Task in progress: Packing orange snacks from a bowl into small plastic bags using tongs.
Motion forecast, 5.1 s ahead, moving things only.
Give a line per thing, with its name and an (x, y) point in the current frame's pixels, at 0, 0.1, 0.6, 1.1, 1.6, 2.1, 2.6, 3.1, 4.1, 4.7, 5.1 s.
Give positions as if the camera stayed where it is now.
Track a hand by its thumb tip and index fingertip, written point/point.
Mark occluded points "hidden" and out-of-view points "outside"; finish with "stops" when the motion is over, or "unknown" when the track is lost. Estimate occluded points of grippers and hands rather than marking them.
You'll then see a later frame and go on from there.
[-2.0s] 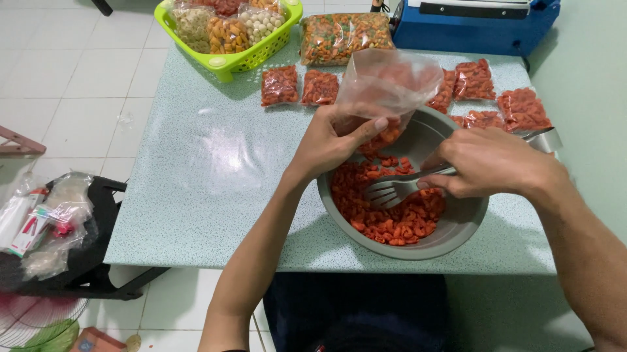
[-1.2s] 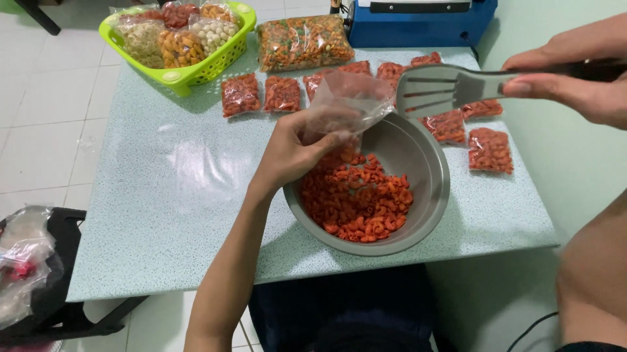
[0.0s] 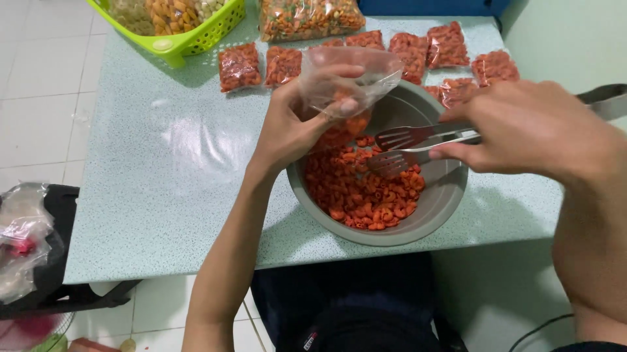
metal tongs: (460, 135) (443, 134) (395, 140) (435, 145) (519, 33) (499, 25) (417, 139) (419, 146) stops
clear open plastic bag with orange snacks: (348, 94) (347, 95) (344, 91) (345, 91) (348, 96) (344, 93) (342, 93) (375, 78) (359, 30) (362, 28) (355, 44)
left hand: (354, 107)/(359, 87) (353, 108)/(357, 83) (351, 106)/(354, 73) (350, 104)/(353, 64) (358, 111)/(362, 71) (352, 109)/(356, 69) (347, 103)/(350, 68) (377, 86)/(385, 55) (356, 94)/(349, 55) (358, 85)/(355, 50) (340, 68)/(346, 65)
right hand: (434, 156)/(444, 122) (414, 157)/(427, 121) (377, 166)/(366, 132) (414, 161)/(411, 139) (498, 58)/(492, 31) (486, 58)/(479, 16) (400, 161)/(398, 125) (379, 91)/(378, 54) (365, 107)/(351, 65) (363, 95)/(358, 69) (366, 116)/(352, 72)

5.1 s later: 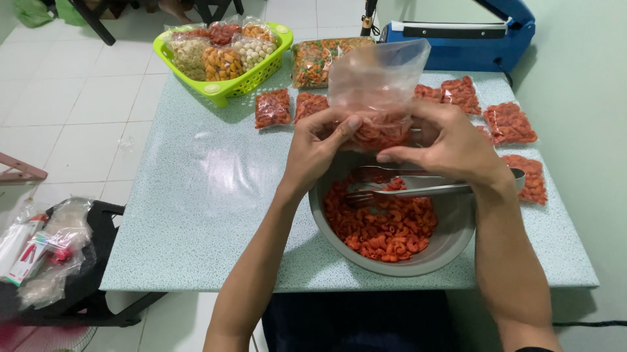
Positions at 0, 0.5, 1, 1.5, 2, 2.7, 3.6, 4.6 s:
clear open plastic bag with orange snacks: (377, 97) (386, 90) (384, 88) (385, 88) (388, 88) (380, 102) (379, 99) (367, 109)
left hand: (364, 115)/(369, 112) (354, 115)/(368, 96) (349, 110)/(366, 89) (345, 120)/(356, 86) (357, 121)/(360, 95) (369, 143)/(363, 114) (365, 140)/(366, 121) (363, 131)/(360, 125)
right hand: (385, 155)/(374, 119) (387, 148)/(381, 110) (377, 141)/(374, 104) (382, 138)/(378, 103) (381, 139)/(379, 110) (377, 142)/(378, 116) (383, 140)/(385, 122) (376, 139)/(378, 127)

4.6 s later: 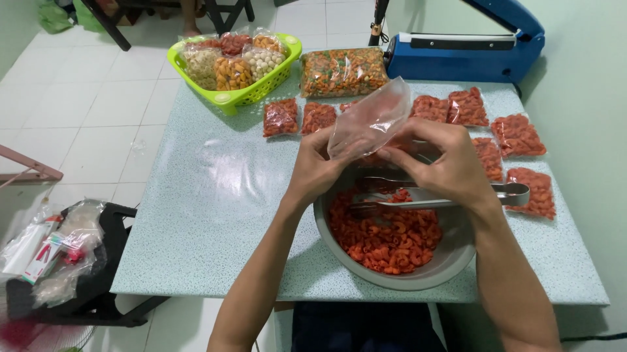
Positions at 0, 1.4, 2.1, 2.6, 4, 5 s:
metal tongs: (439, 198) (439, 198) (439, 198) (439, 198) (407, 183) (487, 167)
clear open plastic bag with orange snacks: (372, 124) (378, 154) (350, 116) (356, 122) (374, 121) (369, 128)
left hand: (367, 145)/(365, 139) (382, 178)/(380, 127) (367, 146)/(379, 139) (369, 149)/(380, 145) stops
right hand: (381, 154)/(383, 143) (404, 150)/(385, 126) (498, 90)/(521, 8) (420, 216)/(412, 157) (383, 207)/(393, 193) (479, 181)/(470, 162)

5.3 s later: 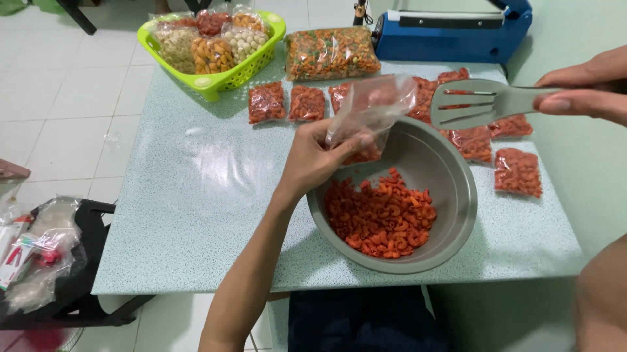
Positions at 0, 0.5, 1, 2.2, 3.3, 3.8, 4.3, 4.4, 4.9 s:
metal tongs: (539, 99) (480, 88) (531, 128) (442, 177) stops
clear open plastic bag with orange snacks: (368, 117) (366, 126) (375, 143) (375, 142) (364, 159) (376, 159) (392, 140) (393, 122) (411, 120)
left hand: (370, 140)/(372, 137) (372, 147)/(372, 121) (361, 138)/(368, 120) (361, 137)/(365, 131) (363, 136)/(362, 119) (361, 142)/(366, 133) (375, 193)/(363, 67) (390, 190)/(365, 65) (377, 143)/(379, 137)
right hand: (536, 106)/(529, 107) (465, 112)/(460, 62) (515, 138)/(514, 124) (390, 119)/(384, 97) (369, 139)/(362, 130) (403, 151)/(380, 110) (414, 109)/(396, 92) (421, 88)/(409, 65) (434, 96)/(432, 75)

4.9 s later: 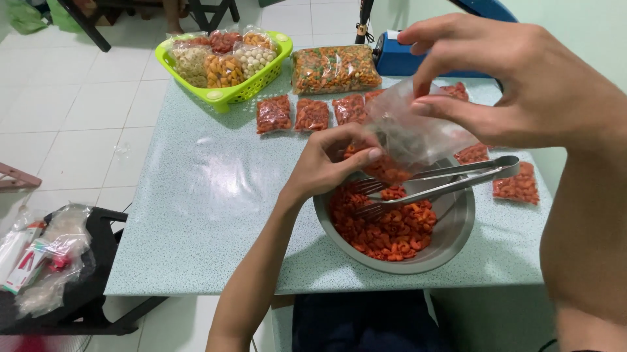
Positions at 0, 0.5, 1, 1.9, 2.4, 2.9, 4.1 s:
metal tongs: (439, 182) (439, 182) (430, 185) (404, 179) (446, 167) (517, 129) (528, 111)
clear open plastic bag with orange snacks: (407, 133) (381, 119) (372, 109) (380, 120) (374, 117) (375, 126) (375, 123)
left hand: (376, 153)/(378, 149) (377, 170)/(377, 130) (367, 146)/(362, 134) (370, 150)/(367, 138) (367, 145)/(367, 135) (367, 148)/(371, 140) (362, 139)/(370, 134)
right hand: (425, 112)/(424, 93) (414, 133)/(416, 116) (425, 214)/(401, 169) (397, 195)/(385, 185) (440, 183)/(422, 165) (540, 148)/(507, 113) (567, 135)/(560, 93)

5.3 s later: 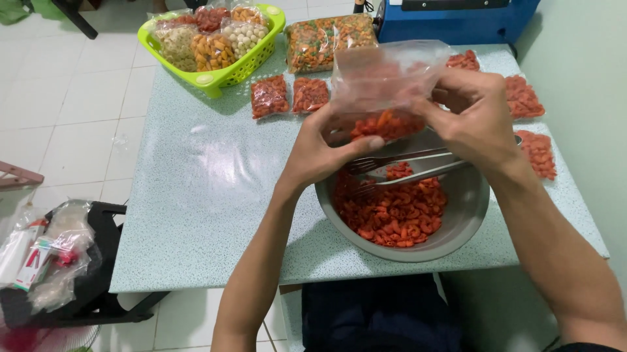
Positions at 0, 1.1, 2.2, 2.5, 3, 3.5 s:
clear open plastic bag with orange snacks: (386, 92) (408, 123) (388, 114) (386, 108) (384, 110) (353, 86)
left hand: (379, 142)/(368, 106) (365, 118)/(367, 106) (361, 114)/(366, 122) (365, 116)/(371, 111) (381, 141)/(379, 115) (362, 116)/(374, 112)
right hand: (399, 103)/(402, 97) (376, 143)/(376, 123) (380, 137)/(389, 110) (380, 151)/(384, 107) (400, 80)/(411, 75) (465, 96)/(463, 87)

